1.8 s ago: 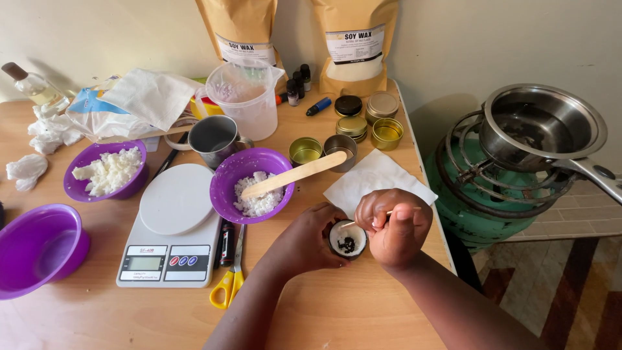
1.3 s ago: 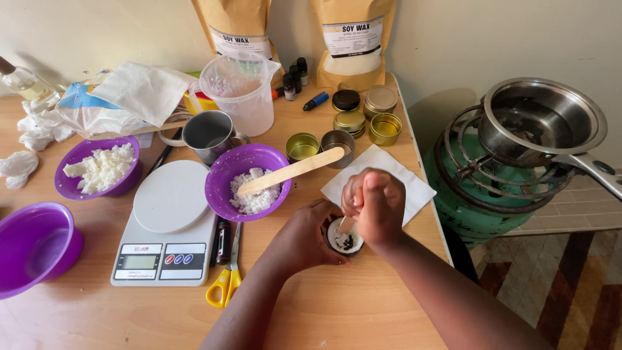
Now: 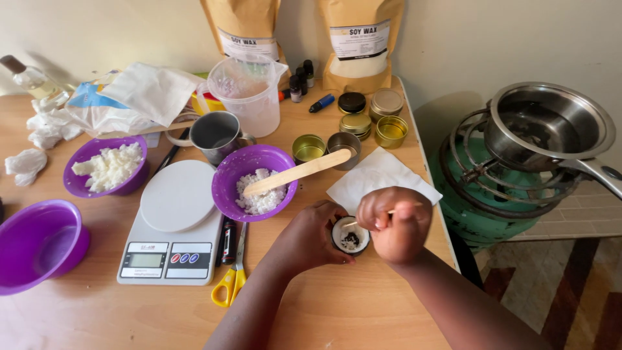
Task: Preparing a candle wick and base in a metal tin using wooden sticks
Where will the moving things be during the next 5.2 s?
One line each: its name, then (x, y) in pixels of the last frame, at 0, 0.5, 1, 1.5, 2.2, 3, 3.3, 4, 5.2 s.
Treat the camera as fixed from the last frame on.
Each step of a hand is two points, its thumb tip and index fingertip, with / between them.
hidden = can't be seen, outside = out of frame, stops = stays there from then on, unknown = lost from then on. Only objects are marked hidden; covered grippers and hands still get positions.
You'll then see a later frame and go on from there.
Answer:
wooden craft stick: (382, 215) (366, 217) (383, 212) (375, 222) (380, 218) (364, 225) (365, 213) (379, 240) (378, 232)
left hand: (348, 262)/(345, 217) (350, 262)/(346, 218) (350, 261)/(352, 207) (348, 258)/(349, 215) (352, 275)/(350, 212) (355, 266)/(349, 219) (357, 271)/(345, 220) (356, 263)/(353, 218) (350, 264)/(352, 219)
right hand: (408, 205)/(385, 228) (381, 201)/(367, 226) (415, 188)/(390, 219) (381, 217)/(369, 233) (399, 199)/(382, 228) (370, 222)/(362, 241) (394, 171)/(379, 205) (383, 240)/(369, 249) (400, 232)/(383, 245)

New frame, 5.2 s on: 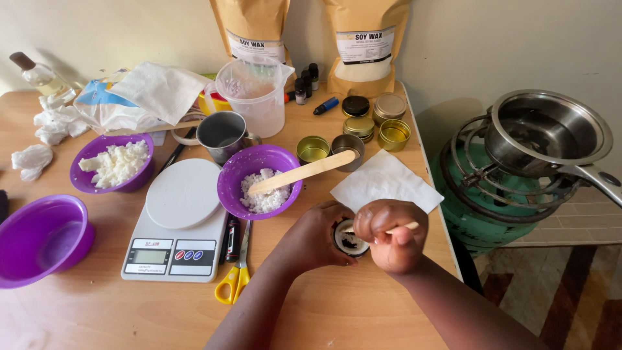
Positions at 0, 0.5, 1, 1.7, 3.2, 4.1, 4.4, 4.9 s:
wooden craft stick: (382, 229) (375, 222) (374, 225) (385, 223) (385, 215) (394, 214) (387, 218) (386, 226)
right hand: (403, 229)/(386, 243) (395, 216)/(378, 235) (395, 220)/(377, 237) (419, 219)/(394, 239) (414, 205)/(390, 231) (426, 204)/(395, 228) (414, 214)/(390, 232) (409, 230)/(387, 242)

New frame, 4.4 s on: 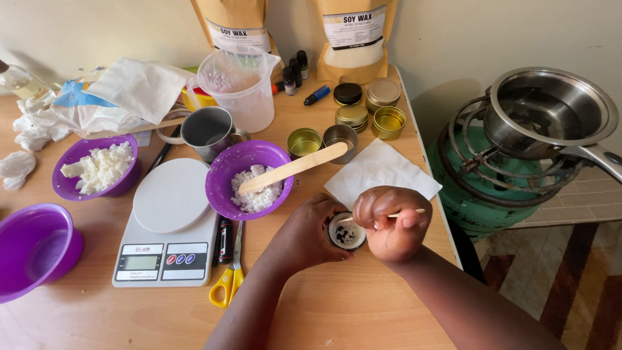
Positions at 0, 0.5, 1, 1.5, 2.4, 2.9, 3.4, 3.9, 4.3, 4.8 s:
wooden craft stick: (382, 216) (380, 225) (360, 213) (383, 217) (381, 207) (357, 256) (372, 225) (376, 218) (385, 208) (377, 228)
left hand: (349, 257)/(346, 211) (349, 259)/(346, 212) (349, 261)/(339, 216) (345, 258)/(347, 215) (348, 258)/(339, 215) (343, 245)/(340, 223) (357, 263)/(335, 211) (343, 258)/(342, 207) (347, 259)/(344, 210) (353, 256)/(342, 215)
right hand: (410, 212)/(386, 230) (404, 230)/(383, 241) (382, 191)/(367, 222) (420, 209)/(384, 230) (420, 175)/(393, 212) (344, 268)/(344, 258) (367, 224)/(363, 244) (393, 204)/(376, 231) (420, 194)/(389, 218) (386, 229)/(371, 240)

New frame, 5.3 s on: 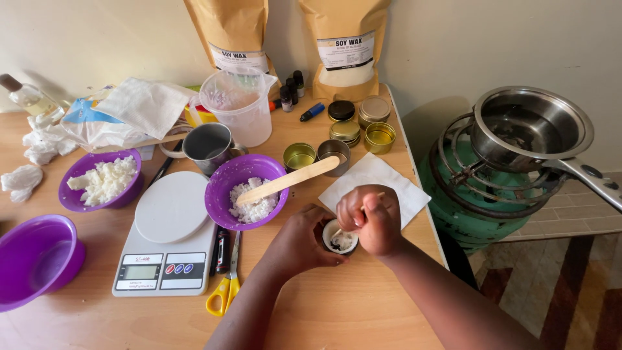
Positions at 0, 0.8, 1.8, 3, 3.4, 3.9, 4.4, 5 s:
wooden craft stick: (353, 218) (349, 225) (367, 227) (351, 221) (372, 222) (357, 225) (370, 225) (365, 210)
right hand: (369, 196)/(363, 224) (349, 213)/(348, 237) (384, 228)/(366, 242) (335, 209)/(345, 235) (368, 204)/(382, 230) (338, 216)/(348, 242) (355, 214)/(369, 241) (364, 186)/(376, 209)

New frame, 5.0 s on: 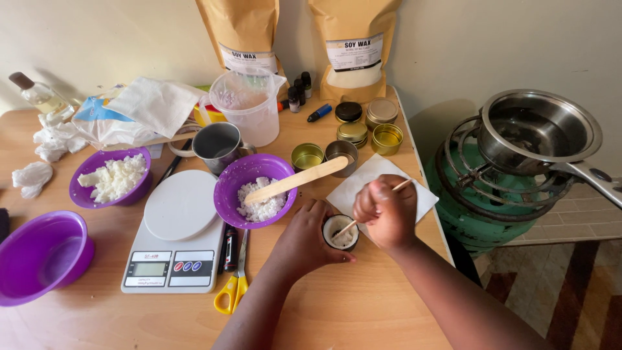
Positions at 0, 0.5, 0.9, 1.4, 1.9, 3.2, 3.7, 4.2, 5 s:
wooden craft stick: (372, 209) (381, 224) (364, 223) (384, 216) (372, 216) (377, 224) (359, 228) (375, 231) (382, 209)
left hand: (350, 262)/(332, 215) (342, 259)/(342, 215) (345, 259)/(341, 217) (344, 261)/(345, 218) (344, 261)/(346, 219) (346, 265)/(349, 219) (341, 263)/(345, 226) (343, 265)/(348, 222) (349, 278)/(340, 214)
right hand: (371, 185)/(383, 208) (374, 207)/(382, 236) (345, 210)/(352, 237) (379, 202)/(393, 225) (362, 205)/(376, 228) (369, 218)/(382, 236) (333, 233)/(355, 244) (362, 216)/(368, 243) (384, 181)/(393, 209)

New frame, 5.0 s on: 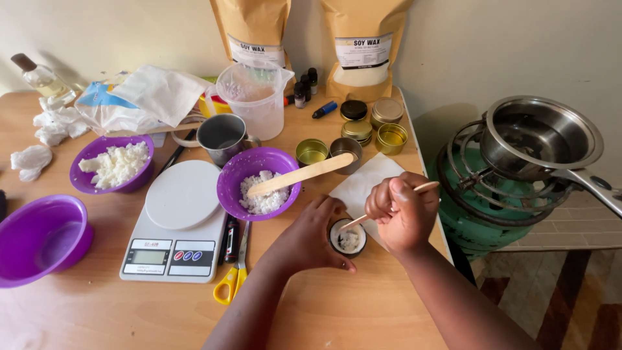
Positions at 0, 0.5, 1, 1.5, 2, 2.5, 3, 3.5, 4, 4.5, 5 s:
wooden craft stick: (389, 206) (385, 221) (381, 232) (386, 222) (370, 237) (382, 222) (384, 228) (370, 229) (382, 217) (387, 233) (369, 213)
left hand: (351, 274)/(344, 211) (356, 258)/(351, 216) (358, 260)/(347, 217) (360, 261)/(348, 216) (356, 259)/(345, 223) (363, 272)/(346, 206) (352, 256)/(347, 215) (354, 257)/(345, 219) (354, 268)/(343, 213) (348, 257)/(349, 214) (351, 258)/(345, 217)
right hand: (391, 178)/(399, 207) (373, 207)/(376, 236) (370, 223)/(376, 246) (378, 210)/(384, 235) (347, 225)/(353, 244) (368, 211)/(379, 240) (369, 216)/(378, 241) (351, 219)/(355, 238) (366, 208)/(374, 235) (372, 219)/(380, 244) (358, 199)/(366, 223)

